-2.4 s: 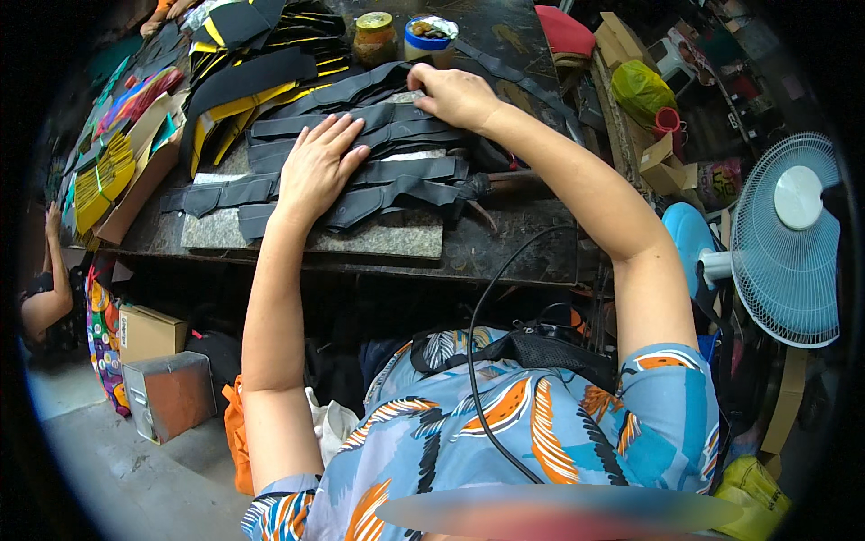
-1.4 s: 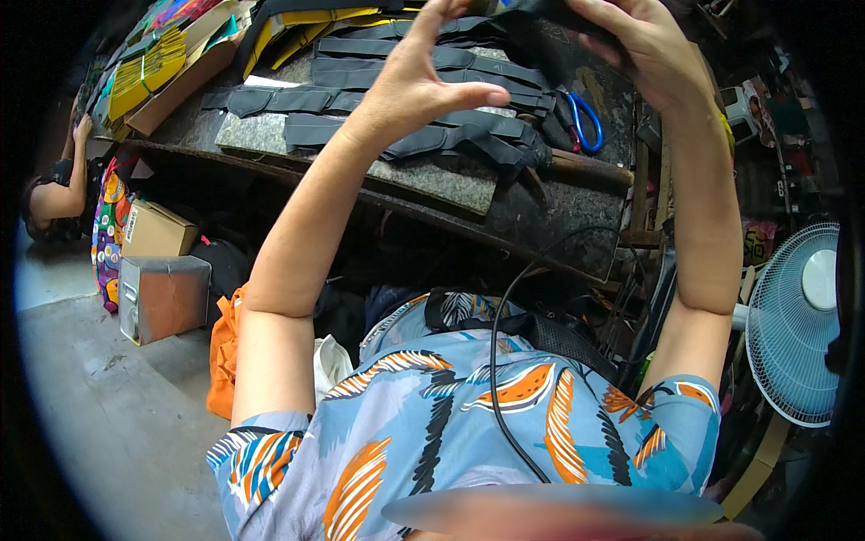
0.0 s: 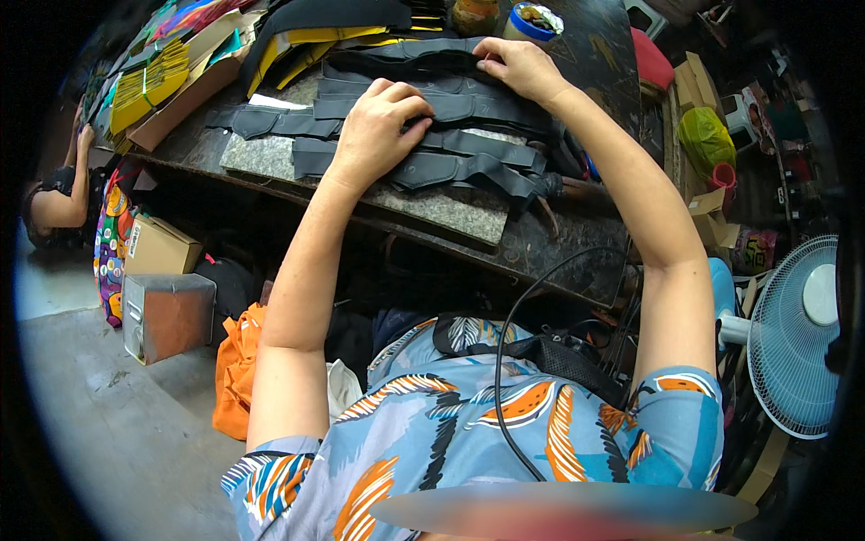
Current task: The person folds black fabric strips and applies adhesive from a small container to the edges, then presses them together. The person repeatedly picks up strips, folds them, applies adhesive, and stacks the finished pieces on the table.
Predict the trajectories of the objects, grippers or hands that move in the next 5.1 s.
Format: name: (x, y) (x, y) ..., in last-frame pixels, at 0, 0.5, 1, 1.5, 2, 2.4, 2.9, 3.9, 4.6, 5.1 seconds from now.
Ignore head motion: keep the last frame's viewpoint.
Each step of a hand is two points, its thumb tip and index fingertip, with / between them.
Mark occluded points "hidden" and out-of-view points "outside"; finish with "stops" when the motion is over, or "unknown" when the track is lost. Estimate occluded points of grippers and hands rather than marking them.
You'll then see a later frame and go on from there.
black fabric strip: (439, 89) (439, 89) (439, 89) (439, 89) (439, 89) (439, 89) (439, 89) (439, 89) (439, 89) (416, 94)
right hand: (478, 65)/(475, 55) (477, 83)/(473, 62) (478, 67)/(476, 63) (483, 83)/(485, 71) (522, 107)/(512, 78) (616, 189)/(612, 155) (597, 213)/(605, 168) (600, 213)/(607, 168) (605, 204)/(606, 161) (462, 95)/(453, 82)

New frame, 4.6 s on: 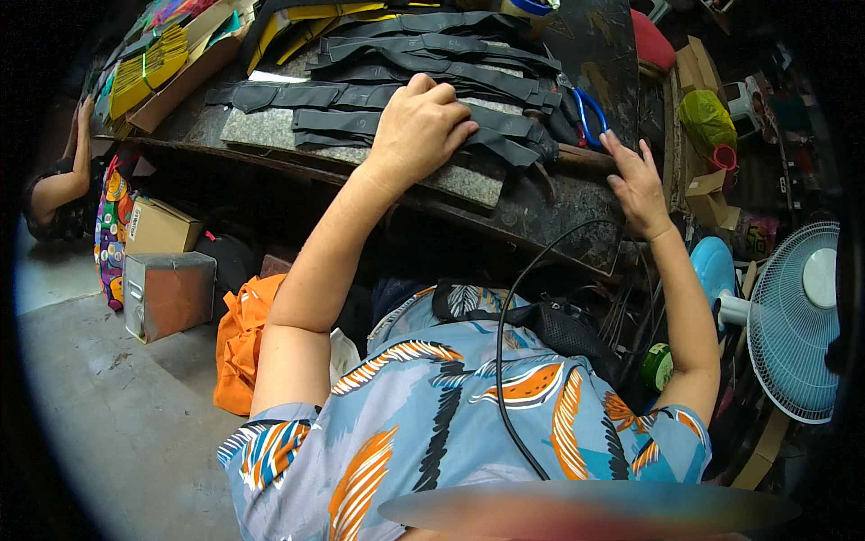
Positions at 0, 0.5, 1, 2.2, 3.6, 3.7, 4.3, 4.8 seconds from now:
black fabric strip: (439, 69) (426, 64) (425, 67) (421, 67) (427, 57) (428, 56) (422, 62) (462, 79)
left hand: (471, 125)/(462, 112) (473, 129)/(461, 105) (470, 129)/(449, 113) (464, 128)/(450, 107) (465, 126)/(454, 103) (465, 129)/(456, 105) (464, 120)/(449, 93) (463, 120)/(455, 80)
right hand: (606, 176)/(606, 133) (461, 66)/(453, 54) (443, 80)/(435, 61) (452, 73)/(445, 55) (462, 60)/(458, 48) (461, 61)/(459, 46) (474, 107)/(451, 69) (510, 36)/(502, 33)

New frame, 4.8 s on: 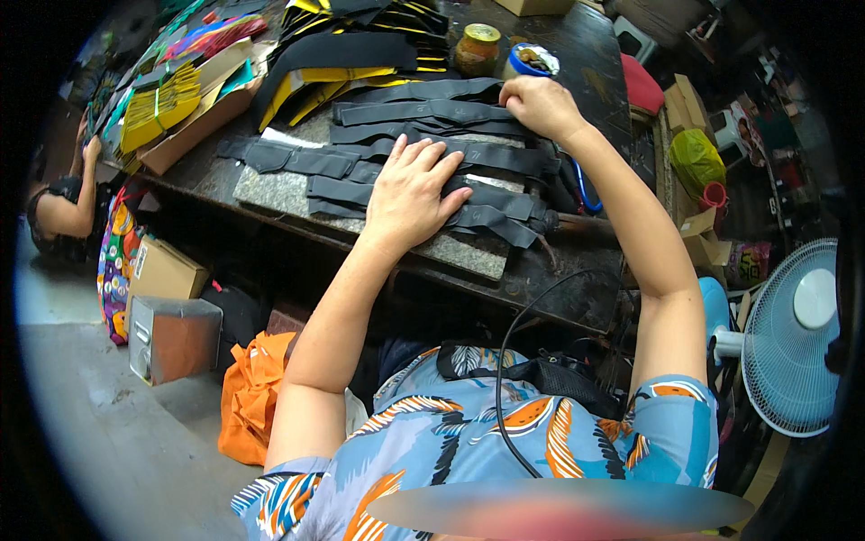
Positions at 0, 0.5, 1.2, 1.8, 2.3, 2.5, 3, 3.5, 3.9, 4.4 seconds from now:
black fabric strip: (443, 89) (452, 86) (442, 91) (431, 85) (433, 93) (430, 93) (429, 94) (430, 72) stops
left hand: (466, 191)/(459, 151) (466, 190)/(458, 152) (473, 181)/(453, 134) unknown
right hand: (509, 103)/(501, 99) (535, 89)/(531, 81) (483, 144)/(464, 127) (457, 78)/(453, 74) (463, 98)/(463, 94) (467, 90)/(471, 84) (465, 99)/(463, 83) (449, 64)/(452, 60) (453, 75)/(454, 64) (448, 90)/(444, 68)

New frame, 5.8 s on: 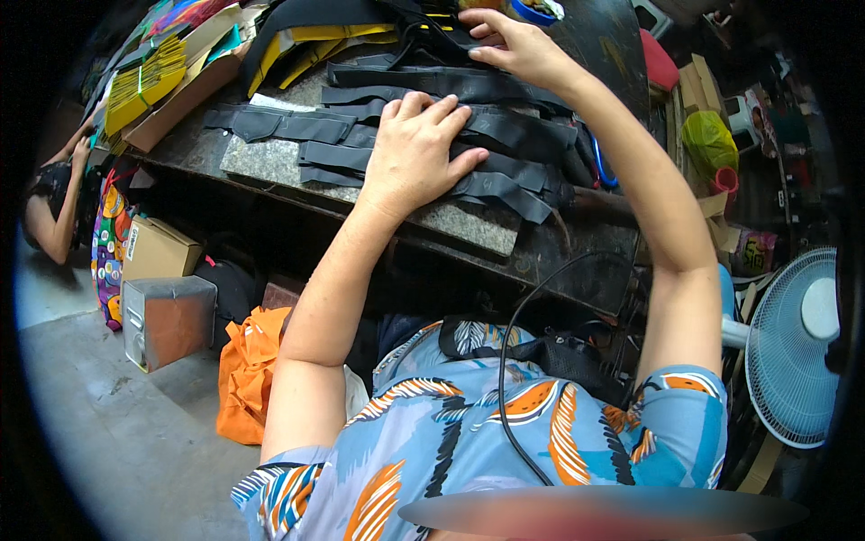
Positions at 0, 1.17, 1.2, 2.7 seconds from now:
black fabric strip: (426, 32) (450, 47) (447, 46) (472, 52)
black fabric strip: (435, 81) (435, 81) (435, 81) (473, 63)
left hand: (480, 151)/(466, 108) (431, 64)/(436, 57) (430, 61)/(434, 54) (457, 90)/(455, 64)
right hand: (471, 57)/(463, 17) (559, 178)/(547, 123) (559, 177)/(547, 123) (555, 185)/(551, 123)

